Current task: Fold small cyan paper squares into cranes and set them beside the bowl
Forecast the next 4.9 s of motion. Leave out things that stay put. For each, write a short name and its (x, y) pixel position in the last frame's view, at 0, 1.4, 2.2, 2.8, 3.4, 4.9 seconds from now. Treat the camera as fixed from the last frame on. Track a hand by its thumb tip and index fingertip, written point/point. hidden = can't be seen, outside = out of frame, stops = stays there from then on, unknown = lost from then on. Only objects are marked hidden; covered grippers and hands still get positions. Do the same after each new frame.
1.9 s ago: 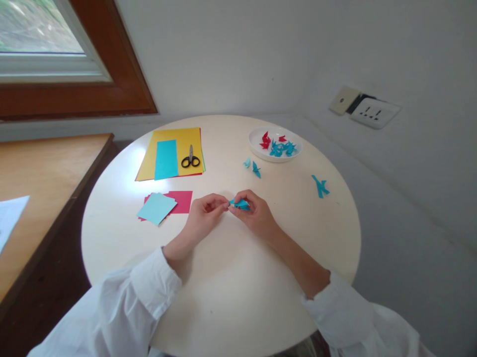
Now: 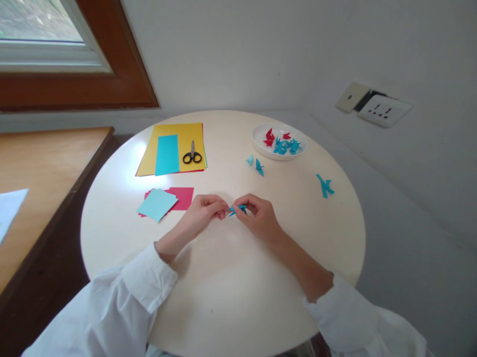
folded cyan origami paper: (237, 209) (239, 209) (238, 210) (238, 210) (237, 202) (231, 200)
left hand: (228, 206)/(229, 214) (232, 209)/(228, 210) (234, 207)/(230, 210) (233, 211)/(228, 208) (233, 203)/(223, 201) (230, 204)/(231, 196)
right hand: (236, 208)/(235, 211) (235, 208)/(235, 210) (236, 210)/(235, 211) (235, 210)/(235, 211) (236, 201)/(233, 204) (239, 201)/(234, 199)

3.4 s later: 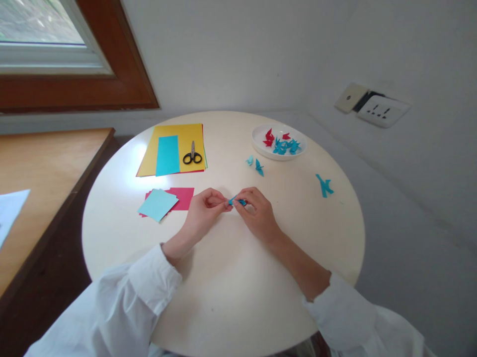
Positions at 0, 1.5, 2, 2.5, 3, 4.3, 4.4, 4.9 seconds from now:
folded cyan origami paper: (237, 202) (231, 200) (224, 201) stops

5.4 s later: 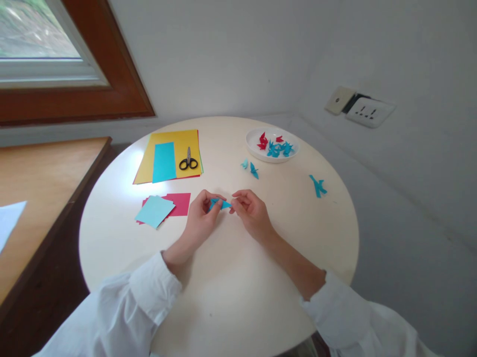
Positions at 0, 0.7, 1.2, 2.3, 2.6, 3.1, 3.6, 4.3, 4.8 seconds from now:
folded cyan origami paper: (221, 204) (227, 200) stops
left hand: (223, 201)/(220, 203) (223, 205)/(222, 207) (231, 208)/(222, 207) (229, 208)/(221, 202) (229, 208)/(222, 201) (230, 209)/(222, 202) (230, 209)/(222, 200) (230, 208)/(221, 200) (225, 208)/(219, 199)
right hand: (230, 201)/(232, 200) (232, 204)/(233, 208) (233, 205)/(230, 208) (233, 205)/(222, 203) (233, 205)/(222, 203) (233, 205)/(222, 203) (233, 205)/(223, 202) (233, 206)/(222, 201) (234, 202)/(234, 197)

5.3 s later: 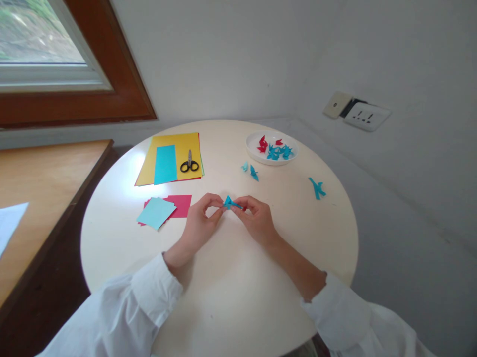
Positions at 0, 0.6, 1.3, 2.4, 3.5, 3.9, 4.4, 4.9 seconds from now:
folded cyan origami paper: (230, 203) (230, 206) (234, 209) (237, 207) (236, 211) stops
left hand: (224, 208)/(222, 205) (225, 211)/(230, 209) (228, 208)/(227, 209) (230, 208)/(226, 212) (229, 216)/(221, 214) (227, 212)/(219, 212) (228, 214)/(219, 212) (229, 215)/(223, 213)

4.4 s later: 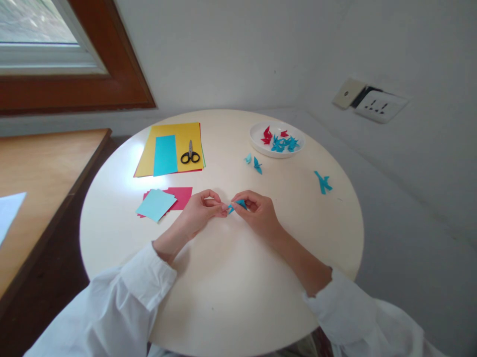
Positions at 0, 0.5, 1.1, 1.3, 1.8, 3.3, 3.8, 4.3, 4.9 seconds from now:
folded cyan origami paper: (237, 205) (237, 204) (237, 205) (237, 206) (238, 206) (229, 199) (227, 197) (226, 197) (220, 202)

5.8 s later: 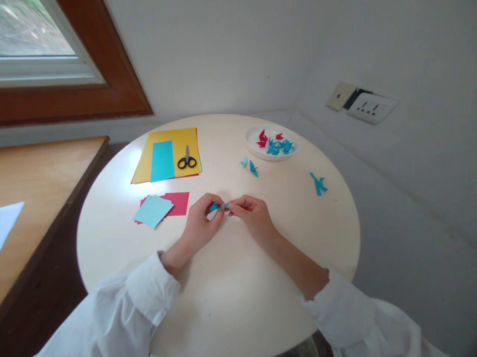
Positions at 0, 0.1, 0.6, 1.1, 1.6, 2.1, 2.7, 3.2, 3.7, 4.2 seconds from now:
folded cyan origami paper: (218, 206) (217, 207) (217, 207) (216, 207) (216, 205) (216, 206) (219, 207) (222, 202) (226, 196) (225, 165)
left hand: (223, 207)/(223, 207) (222, 207)/(222, 207) (221, 209)/(222, 207) (219, 206)/(219, 205) (219, 206)/(219, 205) (220, 206)/(220, 205) (225, 206)/(224, 205) (223, 202)/(222, 194) (223, 200)/(221, 199) (220, 172)/(217, 172)
right hand: (227, 206)/(232, 209) (227, 206)/(231, 209) (226, 208)/(231, 211) (227, 204)/(232, 201) (226, 204)/(231, 202) (227, 204)/(232, 204) (228, 203)/(229, 201) (229, 203)/(230, 205) (232, 200)/(233, 198) (231, 171)/(228, 167)

